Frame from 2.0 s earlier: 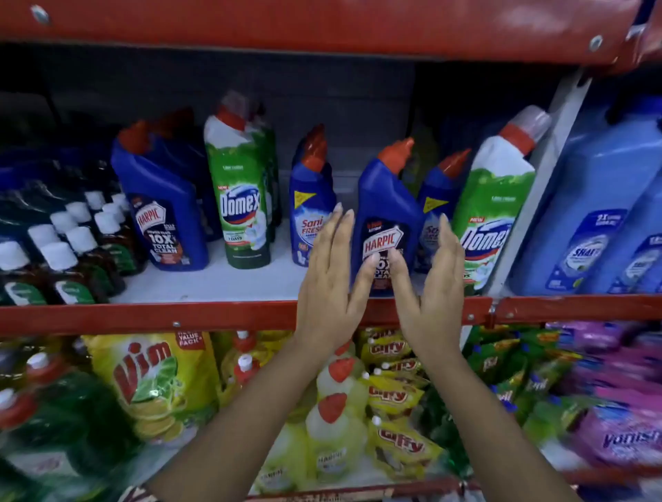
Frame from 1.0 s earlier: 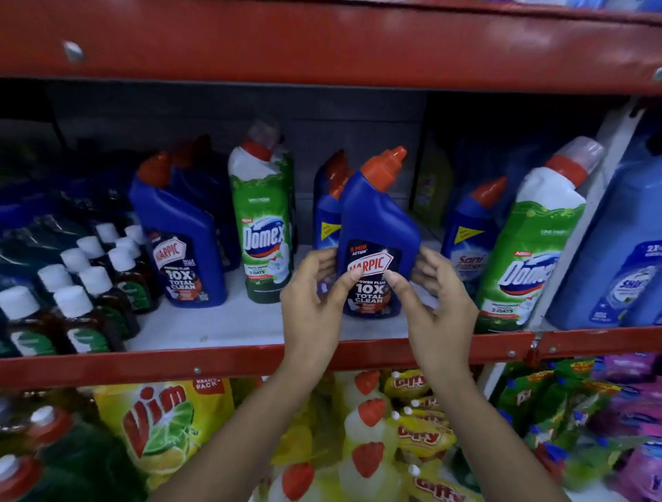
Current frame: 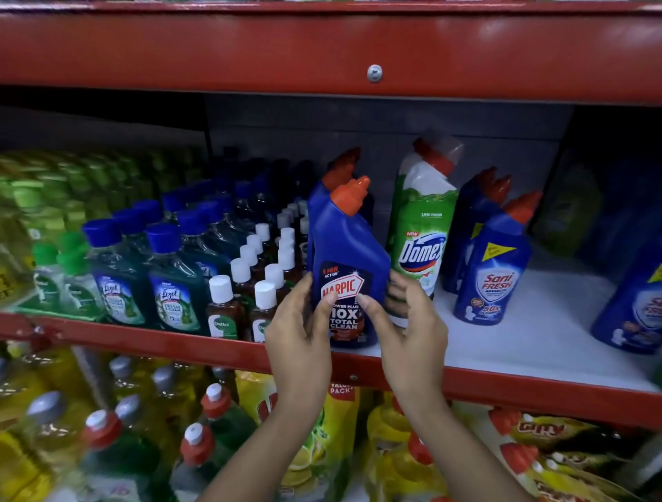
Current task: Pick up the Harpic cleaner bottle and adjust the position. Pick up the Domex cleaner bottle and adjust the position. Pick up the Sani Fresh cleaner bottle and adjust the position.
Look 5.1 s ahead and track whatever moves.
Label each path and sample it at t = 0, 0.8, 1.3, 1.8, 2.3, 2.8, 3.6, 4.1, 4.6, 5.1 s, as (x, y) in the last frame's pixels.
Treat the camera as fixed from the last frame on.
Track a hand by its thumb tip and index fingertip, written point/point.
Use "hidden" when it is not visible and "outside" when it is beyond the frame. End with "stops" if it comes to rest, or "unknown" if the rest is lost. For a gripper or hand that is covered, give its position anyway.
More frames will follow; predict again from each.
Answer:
green and white Domex cleaner bottle: outside outside outside outside (634, 264) (464, 253) (451, 253) stops
small blue Sani Fresh cleaner bottle: (639, 300) (639, 300) (639, 300) (639, 300) (639, 300) (639, 300) (639, 300) (639, 300) outside (660, 293)
left hand: (332, 291)/(318, 265) (549, 366)/(538, 306) outside outside (590, 309)/(568, 265) (439, 297)/(423, 256) (495, 332)/(468, 279) outside/(654, 278) (658, 293)/(626, 283) (652, 295)/(626, 289)
right hand: (364, 296)/(382, 271) (565, 355)/(602, 301) outside outside (623, 310)/(642, 292) (458, 294)/(484, 278) (602, 296)/(549, 281) outside outside outside

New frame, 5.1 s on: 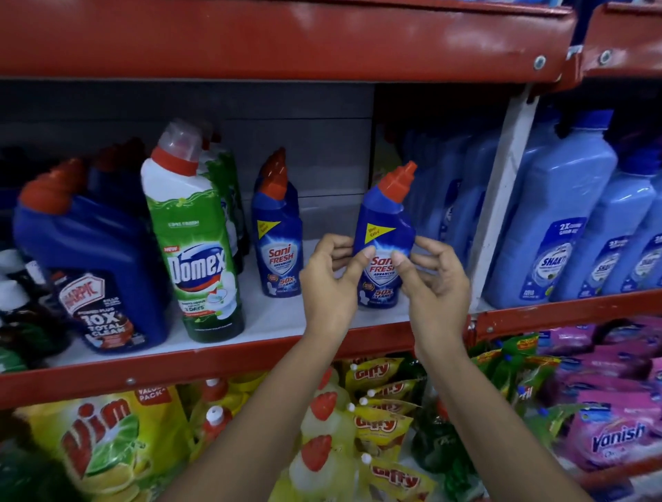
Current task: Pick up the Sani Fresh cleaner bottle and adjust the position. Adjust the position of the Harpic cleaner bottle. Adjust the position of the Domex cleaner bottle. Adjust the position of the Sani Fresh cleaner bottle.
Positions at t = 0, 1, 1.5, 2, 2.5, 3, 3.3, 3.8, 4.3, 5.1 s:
green and white Domex cleaner bottle: (192, 238) (192, 238) (192, 238) (192, 238) (192, 238) (194, 237) (186, 238) (177, 237) stops
small blue Sani Fresh cleaner bottle: (383, 242) (288, 263) (289, 263) (289, 263) (289, 263) (289, 263) (289, 263) (289, 263) (289, 263) (276, 262)
left hand: (370, 245)/(356, 243) (269, 286)/(260, 267) (56, 303)/(56, 289) outside/(22, 301) outside/(30, 281) (88, 293)/(146, 275) (88, 304)/(150, 285) (85, 305)/(142, 277) (167, 291)/(203, 264) (215, 273)/(267, 260)
right hand: (398, 251)/(410, 237) (307, 273)/(315, 256) (144, 304)/(146, 280) (117, 306)/(124, 280) (109, 316)/(109, 288) (194, 309)/(228, 277) (205, 316)/(212, 280) (208, 314)/(210, 281) (306, 275)/(306, 260) (298, 281)/(292, 274)

